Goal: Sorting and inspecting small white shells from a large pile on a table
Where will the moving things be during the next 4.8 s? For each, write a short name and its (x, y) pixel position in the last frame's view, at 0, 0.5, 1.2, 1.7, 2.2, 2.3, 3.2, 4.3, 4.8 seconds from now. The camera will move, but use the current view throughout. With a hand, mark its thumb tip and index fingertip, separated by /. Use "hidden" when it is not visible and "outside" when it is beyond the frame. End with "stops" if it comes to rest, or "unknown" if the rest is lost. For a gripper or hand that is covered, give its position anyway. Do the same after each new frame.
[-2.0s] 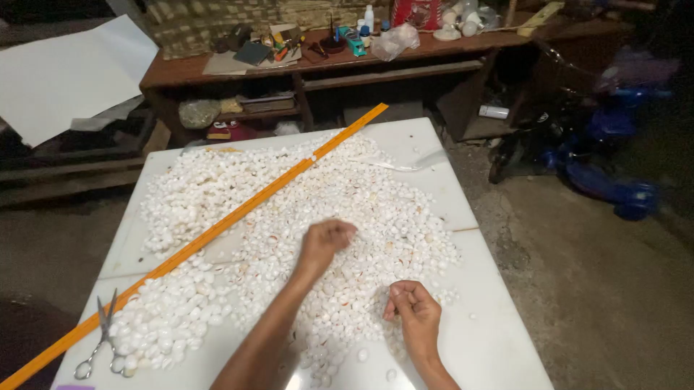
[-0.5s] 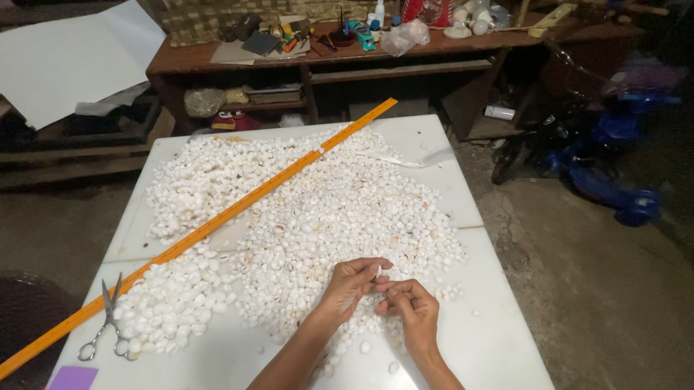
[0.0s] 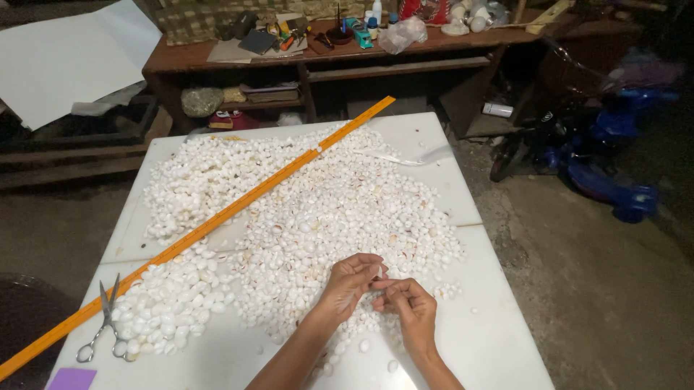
left hand: (379, 268)/(381, 262) (379, 268)/(381, 265) (382, 237)/(393, 238) (382, 238)/(392, 236) (377, 228)/(384, 230) (357, 223)/(373, 230) (388, 248)/(390, 245) (348, 234)/(358, 241) (388, 257)/(394, 252)
right hand: (390, 288)/(385, 296) (390, 289)/(385, 298) (422, 279)/(415, 282) (423, 277)/(416, 280) (425, 276)/(417, 280) (424, 277)/(417, 279) (403, 279)/(398, 286) (408, 278)/(400, 281) (400, 282)/(396, 288)

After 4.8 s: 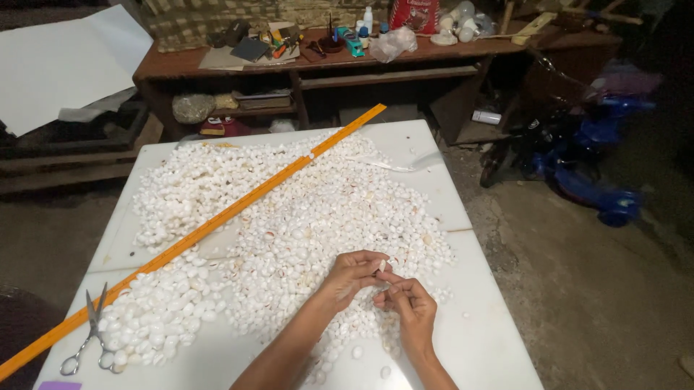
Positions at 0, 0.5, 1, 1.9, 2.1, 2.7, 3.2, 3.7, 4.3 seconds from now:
left hand: (381, 262)/(387, 258) (380, 266)/(384, 262) (380, 260)/(383, 260) (375, 265)/(380, 256) (376, 262)/(380, 257) (434, 232)/(423, 237) (372, 239)/(380, 244) (372, 265)/(375, 259) (380, 271)/(384, 266)
right hand: (393, 287)/(390, 294) (394, 287)/(389, 294) (394, 288)/(389, 296) (397, 286)/(392, 292) (397, 286)/(392, 293) (408, 291)/(400, 292) (405, 290)/(398, 292) (394, 291)/(390, 297) (393, 290)/(387, 296)

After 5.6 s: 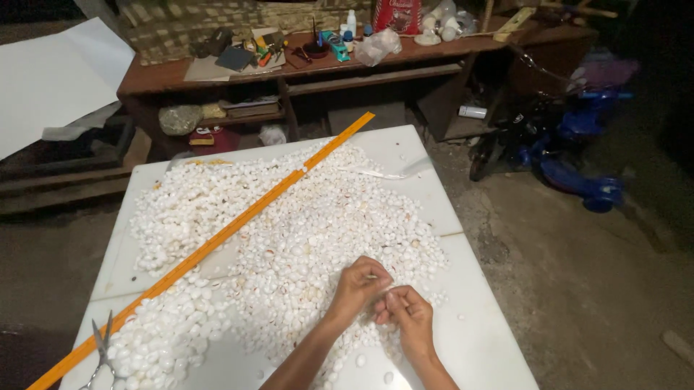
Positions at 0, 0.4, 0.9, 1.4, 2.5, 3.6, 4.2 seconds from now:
string of small shells: (387, 339) (394, 334) hidden hidden hidden hidden (402, 351)
left hand: (390, 280)/(388, 281) (412, 236)/(415, 238) (399, 242)/(408, 242) (386, 265)/(382, 265) (372, 286)/(377, 286) (382, 295)/(384, 294) (396, 268)/(426, 266)
right hand: (389, 295)/(388, 300) (404, 302)/(401, 294) (394, 319)/(391, 320) (391, 316)/(388, 319) (386, 313)/(382, 321) (386, 306)/(383, 306) (405, 320)/(399, 322)

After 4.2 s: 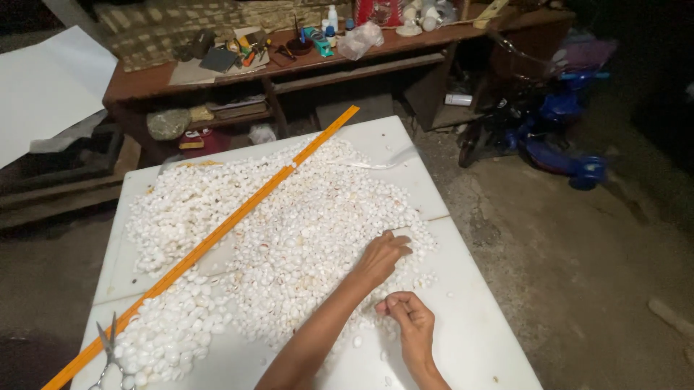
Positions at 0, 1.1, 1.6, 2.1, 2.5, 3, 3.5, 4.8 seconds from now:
string of small shells: (388, 328) (368, 324) (366, 326) (366, 327) (366, 320) (377, 305) (378, 304) (350, 326)
left hand: (383, 254)/(410, 249) (353, 272)/(362, 264) (352, 269)/(354, 277) (354, 273)/(361, 269) (344, 264)/(353, 257) (339, 192)/(344, 197) (350, 211)/(348, 209) (332, 271)/(335, 271)
right hand: (390, 300)/(385, 302) (371, 294)/(366, 301) (367, 297)/(362, 304) (367, 293)/(362, 300) (373, 288)/(367, 294) (387, 266)/(380, 269) (387, 267)/(378, 268) (351, 289)/(344, 295)

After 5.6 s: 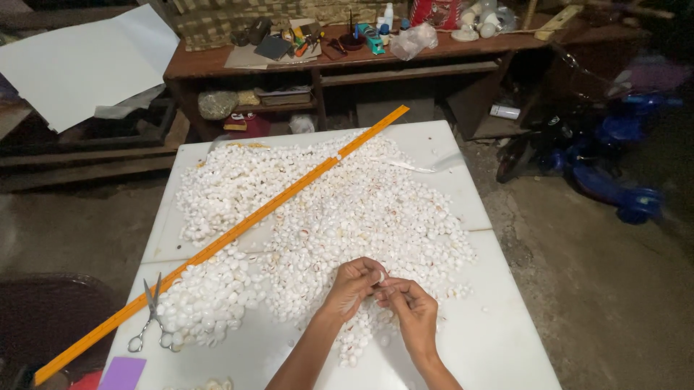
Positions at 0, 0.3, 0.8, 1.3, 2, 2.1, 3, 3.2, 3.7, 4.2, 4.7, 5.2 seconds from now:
left hand: (381, 272)/(381, 272) (382, 277)/(381, 279) (385, 279)/(383, 282) (387, 235)/(388, 243) (388, 252)/(393, 245) (384, 260)/(389, 253) (372, 270)/(379, 262) stops
right hand: (391, 287)/(383, 286) (384, 292)/(382, 294) (385, 293)/(383, 294) (396, 294)/(393, 296) (404, 288)/(400, 291) (399, 287)/(395, 292) (387, 294)/(379, 301) (387, 293)/(379, 300) (390, 289)/(380, 294) (388, 290)/(378, 292) (387, 291)/(375, 284) (387, 290)/(378, 293)

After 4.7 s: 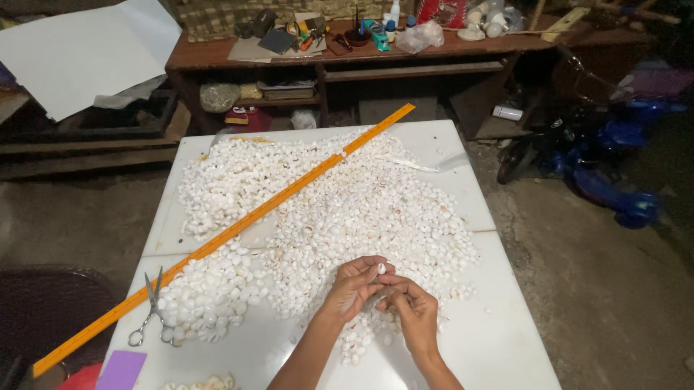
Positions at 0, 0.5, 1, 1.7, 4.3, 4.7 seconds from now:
string of small shells: (388, 327) (388, 326) (389, 325) (387, 323) outside outside
left hand: (379, 269)/(386, 263) (379, 269)/(386, 259) (382, 272)/(388, 262) (385, 274)/(391, 266) outside (370, 388)/(377, 348)

